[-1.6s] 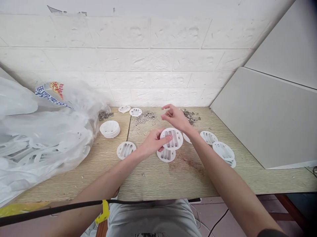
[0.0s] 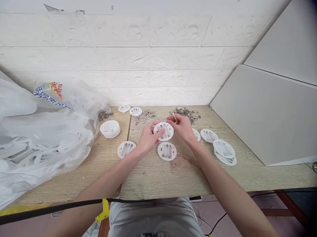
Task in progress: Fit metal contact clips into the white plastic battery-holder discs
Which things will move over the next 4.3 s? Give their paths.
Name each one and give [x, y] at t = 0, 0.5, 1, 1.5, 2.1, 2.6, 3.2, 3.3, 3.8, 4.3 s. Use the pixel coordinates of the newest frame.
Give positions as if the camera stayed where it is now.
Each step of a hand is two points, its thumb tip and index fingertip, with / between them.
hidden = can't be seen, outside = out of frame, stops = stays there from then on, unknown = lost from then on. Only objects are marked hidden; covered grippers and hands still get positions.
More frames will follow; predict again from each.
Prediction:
thin wooden stick tool: [175, 118] [176, 119] [180, 119] [173, 122] [175, 122] [173, 122] [174, 121] [174, 121] [172, 124] [172, 125]
left hand: [167, 129]/[163, 126] [163, 129]/[161, 125] [162, 133]/[163, 125] [168, 135]/[168, 123] [171, 131]/[170, 122] [171, 129]/[172, 124] [168, 124]/[165, 125] [167, 124]/[166, 125] [167, 123]/[166, 125] [167, 124]/[167, 128]
right hand: [168, 121]/[167, 121] [170, 121]/[169, 122] [170, 120]/[170, 120] [167, 125]/[164, 126] [168, 123]/[166, 124] [166, 124]/[165, 125] [166, 124]/[168, 127] [165, 124]/[168, 127] [166, 124]/[173, 131] [166, 125]/[177, 131]

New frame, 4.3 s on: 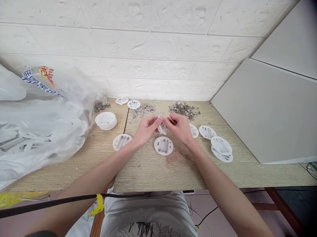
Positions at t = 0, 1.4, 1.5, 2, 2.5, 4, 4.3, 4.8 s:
white plastic battery-holder disc: [161, 126] [154, 126] [154, 126] [153, 128] [153, 129] [152, 124] stops
thin wooden stick tool: [170, 118] [162, 122] [161, 122] [159, 124] [159, 124] [159, 121] stops
left hand: [165, 117]/[165, 122] [153, 113]/[158, 122] [153, 113]/[158, 122] [152, 115]/[154, 126] [152, 116]/[150, 126] [149, 111]/[151, 121] [149, 112]/[152, 122] [150, 112]/[155, 122]
right hand: [164, 119]/[175, 126] [162, 122]/[159, 123] [162, 122]/[159, 123] [160, 123]/[158, 127] [162, 124]/[159, 129] [161, 122]/[156, 122] stops

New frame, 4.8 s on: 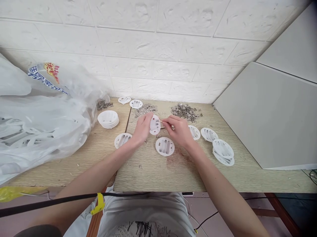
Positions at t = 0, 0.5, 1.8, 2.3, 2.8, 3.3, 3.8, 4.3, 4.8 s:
white plastic battery-holder disc: [155, 125] [154, 129] [155, 129] [155, 129] [156, 127] [149, 120] [155, 122] [160, 122] [160, 126]
white plastic battery-holder disc: [165, 146] [165, 146] [165, 146] [165, 146] [165, 146] [165, 146] [171, 145] stops
thin wooden stick tool: [162, 121] [159, 124] [159, 124] [159, 124] [160, 122] [164, 121] [168, 120] [172, 119] [171, 123]
left hand: [153, 112]/[157, 122] [154, 116]/[151, 125] [156, 115]/[153, 124] [157, 114]/[151, 125] [157, 114]/[155, 123] [151, 115]/[149, 113] [159, 117]/[157, 115] [159, 118]/[156, 118] [156, 120]/[159, 120]
right hand: [163, 122]/[160, 124] [162, 125]/[161, 129] [161, 124]/[160, 128] [162, 125]/[159, 129] [162, 123]/[159, 125] [154, 135]/[158, 137] [159, 137]/[163, 139] [166, 117]/[164, 123] [165, 120]/[162, 122]

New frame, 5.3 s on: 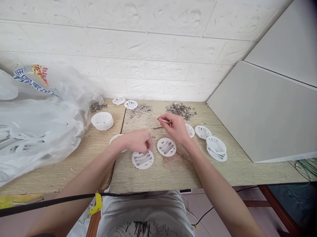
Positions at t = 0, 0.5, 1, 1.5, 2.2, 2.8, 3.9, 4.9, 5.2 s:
white plastic battery-holder disc: [143, 159] [142, 158] [141, 158] [147, 144] [150, 141] [144, 152] [151, 135] [150, 127] [150, 129]
thin wooden stick tool: [165, 121] [163, 123] [159, 125] [167, 121] [164, 122] [162, 124] [167, 124] [167, 133] [168, 132]
left hand: [144, 152]/[147, 154] [141, 151]/[146, 154] [143, 152]/[147, 154] [157, 140]/[155, 138] [155, 135]/[153, 133] [144, 146]/[146, 147] [150, 129]/[151, 128] [147, 125]/[147, 122] [148, 126]/[149, 124]
right hand: [160, 119]/[157, 121] [156, 121]/[154, 124] [153, 124]/[150, 126] [158, 119]/[157, 121] [157, 121]/[155, 124] [155, 123]/[153, 125] [158, 123]/[157, 127] [163, 144]/[162, 142] [163, 144]/[162, 143]

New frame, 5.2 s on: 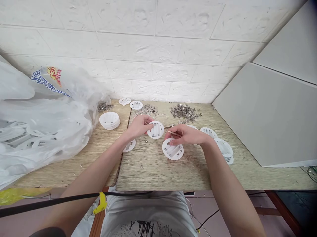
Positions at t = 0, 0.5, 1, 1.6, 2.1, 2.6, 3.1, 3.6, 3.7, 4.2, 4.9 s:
white plastic battery-holder disc: [156, 130] [160, 148] [162, 146] stops
white plastic battery-holder disc: [173, 149] [168, 141] [168, 140] [164, 127] [149, 112] [151, 114] [151, 117] [153, 122] stops
thin wooden stick tool: [174, 133] [173, 127] [173, 126] [174, 117] [166, 122] [160, 124] [168, 120] [171, 119] [171, 119] [171, 122] [171, 122]
left hand: [154, 127]/[155, 125] [160, 144]/[163, 143] [163, 137]/[163, 139] [164, 120]/[167, 127] [150, 112]/[150, 112] [154, 116]/[154, 114] [153, 120]/[150, 108] [156, 123]/[158, 122] [159, 122]/[159, 122] [163, 124]/[161, 124] [163, 121]/[160, 123]
right hand: [169, 144]/[167, 144] [166, 137]/[164, 135] [166, 136]/[163, 133] [166, 118]/[162, 119] [155, 127]/[154, 123] [160, 124]/[158, 125] [167, 117]/[161, 117] [165, 117]/[162, 117] [164, 118]/[161, 117] [163, 119]/[158, 120] [161, 121]/[158, 121]

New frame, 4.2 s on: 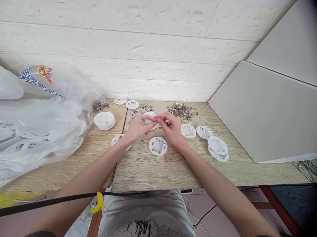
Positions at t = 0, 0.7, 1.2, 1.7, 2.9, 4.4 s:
white plastic battery-holder disc: [150, 120] [150, 120] [151, 120] [154, 121] [158, 122] [157, 123]
thin wooden stick tool: [167, 121] [167, 121] hidden hidden [173, 117] [165, 121]
left hand: [159, 123]/[157, 123] [158, 120]/[156, 122] [157, 123]/[154, 110] [159, 124]/[158, 116] [165, 132]/[165, 118] [165, 126]/[164, 119]
right hand: [158, 118]/[154, 120] [156, 120]/[153, 120] [162, 114]/[161, 113] [162, 116]/[160, 114] [161, 117]/[164, 120] [161, 121]/[161, 124]

